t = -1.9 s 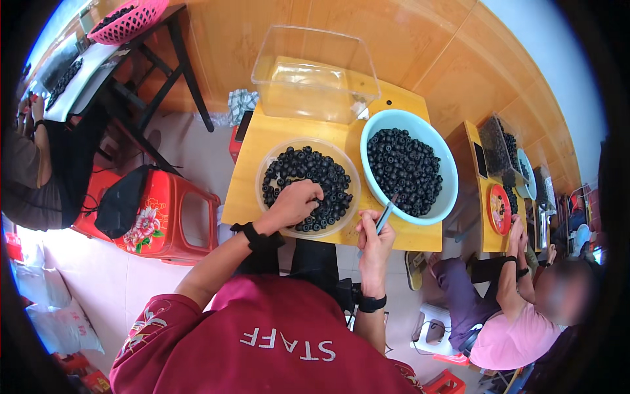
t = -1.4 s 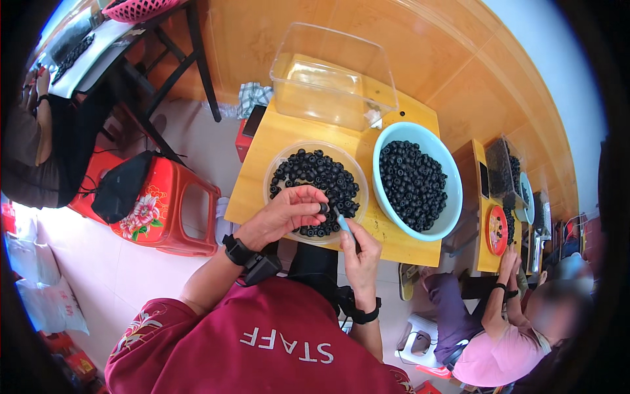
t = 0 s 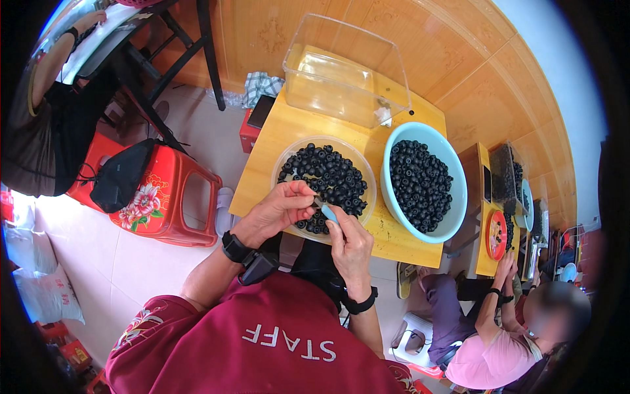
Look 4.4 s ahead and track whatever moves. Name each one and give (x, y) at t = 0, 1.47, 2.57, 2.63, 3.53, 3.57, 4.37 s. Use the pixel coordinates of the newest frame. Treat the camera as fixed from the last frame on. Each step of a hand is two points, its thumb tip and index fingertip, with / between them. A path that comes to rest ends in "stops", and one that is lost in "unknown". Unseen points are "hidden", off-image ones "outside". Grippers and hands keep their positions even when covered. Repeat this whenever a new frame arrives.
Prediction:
small blue-handled knife: (329, 214) (369, 230) (424, 211) (424, 210) (341, 226) (341, 227) (336, 223)
small black round bead: (316, 202) (355, 231) hidden hidden hidden hidden hidden
left hand: (311, 196)/(311, 193) (328, 224)/(328, 219) (315, 208)/(321, 202) (316, 206)/(322, 201) stops
right hand: (330, 221)/(333, 209) (355, 233)/(359, 226) (410, 206)/(410, 203) (410, 206)/(410, 203) (345, 233)/(345, 222) (344, 234)/(344, 223) (339, 232)/(342, 220)

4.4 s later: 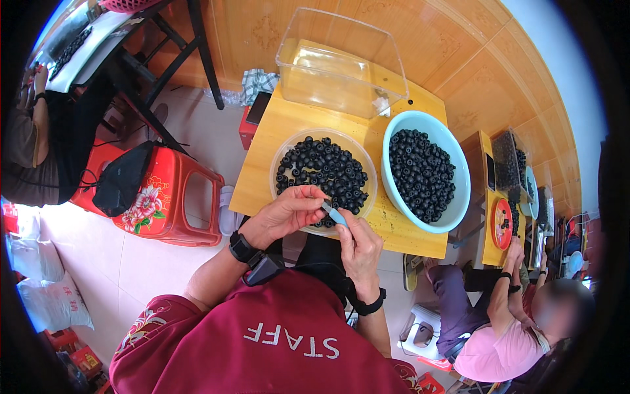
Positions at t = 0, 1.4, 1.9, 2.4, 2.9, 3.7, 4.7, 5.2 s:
small blue-handled knife: (336, 216) (345, 223) (433, 199) (294, 239) (279, 251) (369, 235) (361, 222) (366, 209)
small black round bead: (323, 207) (333, 224) hidden hidden hidden hidden hidden hidden
left hand: (319, 198)/(323, 196) (325, 219)/(327, 213) (302, 195)/(300, 192) (317, 144)/(318, 145) (315, 140)/(316, 143) (338, 199)/(336, 190) (349, 208)/(350, 201) (336, 209)/(337, 203)
right hand: (339, 225)/(342, 212) (330, 227)/(332, 217) (416, 199)/(419, 194) (279, 246)/(289, 219) (265, 257)/(271, 226) (355, 233)/(352, 229) (363, 228)/(362, 219) (365, 219)/(364, 211)

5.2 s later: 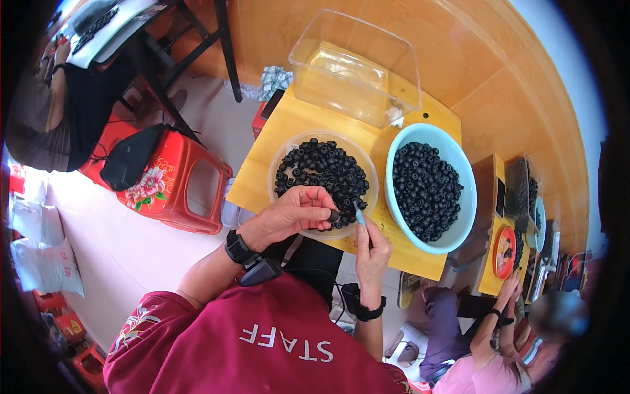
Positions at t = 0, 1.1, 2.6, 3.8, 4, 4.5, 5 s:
small blue-handled knife: (360, 218) (340, 224) (332, 232) (386, 227) (378, 229) (346, 225) (327, 225)
small black round bead: (334, 216) (330, 209) (317, 232) hidden hidden hidden hidden
small black round bead: hidden hidden hidden hidden (333, 202) (316, 196) (315, 203)
left hand: (327, 213)/(329, 207) (323, 204)/(327, 201) (311, 230)/(311, 221) (324, 212)/(331, 205) (326, 202)/(332, 198) (310, 194)/(323, 188) (309, 201)/(318, 193)
right hand: (358, 227)/(359, 219) (341, 232)/(345, 220) (312, 238)/(318, 229) (380, 229)/(385, 224) (371, 231)/(375, 227) (340, 228)/(346, 223) (326, 228)/(329, 221)

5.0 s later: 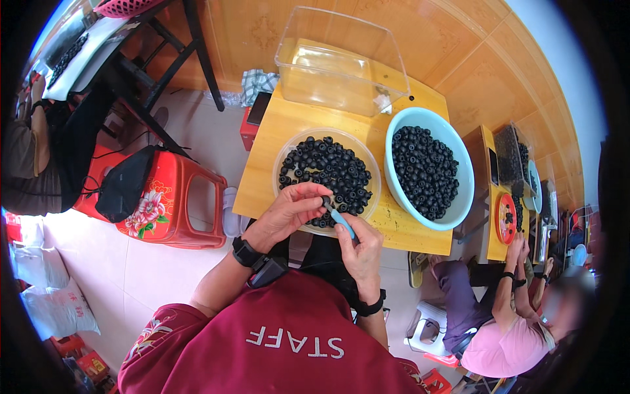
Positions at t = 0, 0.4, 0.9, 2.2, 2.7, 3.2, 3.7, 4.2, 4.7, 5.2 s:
small blue-handled knife: (341, 221) (339, 219) (369, 207) (343, 225) (345, 225) (369, 211) (417, 197) (414, 202) (403, 211) (343, 222)
small black round bead: (326, 201) (327, 203) (326, 208) (326, 209) (330, 222) hidden hidden hidden hidden hidden
left hand: (320, 201)/(327, 191) (321, 201)/(324, 195) (322, 207)/(323, 202) (319, 209)/(320, 202) (326, 220)/(325, 212) (319, 213)/(319, 215) (310, 200)/(313, 193) (311, 202)/(317, 198) (328, 197)/(326, 191) (322, 202)/(327, 192)
right hand: (340, 224)/(342, 217) (339, 224)/(342, 216) (368, 215)/(369, 210) (342, 229)/(346, 222) (334, 230)/(342, 214) (361, 213)/(366, 203) (412, 201)/(419, 193) (412, 202)/(417, 198) (394, 213)/(403, 202) (344, 227)/(345, 215)

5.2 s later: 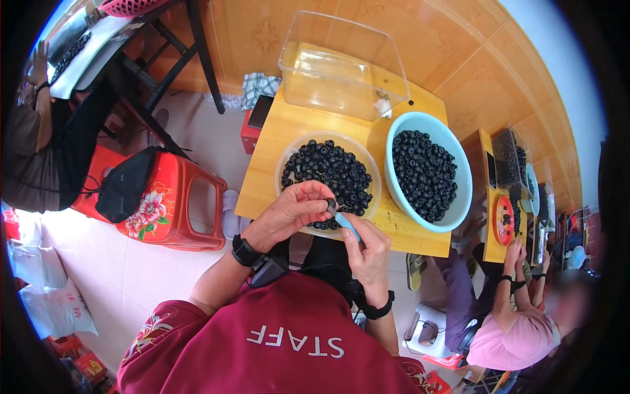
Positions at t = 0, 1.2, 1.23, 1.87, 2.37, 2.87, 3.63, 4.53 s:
small blue-handled knife: (345, 224) (350, 212) (348, 213) (346, 222) (426, 175) (421, 193) (419, 194) (336, 220)
small black round bead: (331, 204) (330, 222) (328, 222) (333, 225) hidden hidden hidden hidden
left hand: (324, 203)/(329, 194) (325, 218)/(323, 209) (322, 220)/(321, 210) (325, 221)/(325, 216) (300, 202)/(299, 200) (318, 205)/(322, 198) (319, 207)/(323, 202) (317, 205)/(321, 197)
right hand: (346, 228)/(346, 216) (329, 226)/(330, 215) (327, 226)/(327, 216) (335, 228)/(338, 220) (414, 177)/(423, 167) (411, 193)/(412, 190) (409, 193)/(409, 191) (338, 226)/(338, 213)

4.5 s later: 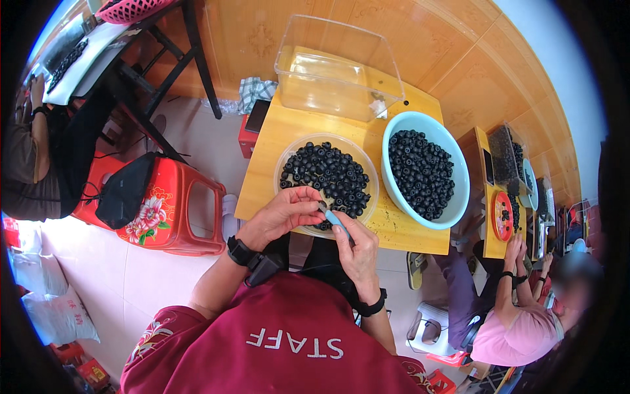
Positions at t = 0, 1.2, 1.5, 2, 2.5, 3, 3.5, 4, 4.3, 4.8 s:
small blue-handled knife: (335, 221) (332, 219) (350, 211) (339, 213) (381, 204) (412, 202) (388, 216) (341, 220) (336, 221) (334, 220)
small black round bead: (322, 206) (321, 208) (321, 215) (320, 227) hidden hidden hidden hidden hidden hidden
left hand: (315, 206)/(319, 198) (314, 206)/(317, 203) (316, 210)/(319, 207) (317, 224)/(317, 214) (312, 207)/(313, 201) (312, 212)/(318, 205) (318, 207)/(326, 202) (316, 196)/(322, 190) (315, 198)/(322, 193) (315, 201)/(320, 196)
right hand: (337, 226)/(337, 214) (345, 223)/(345, 211) (347, 216)/(349, 205) (324, 225)/(324, 219) (364, 212)/(367, 204) (398, 203)/(400, 198) (376, 217)/(375, 214) (339, 224)/(342, 214) stops

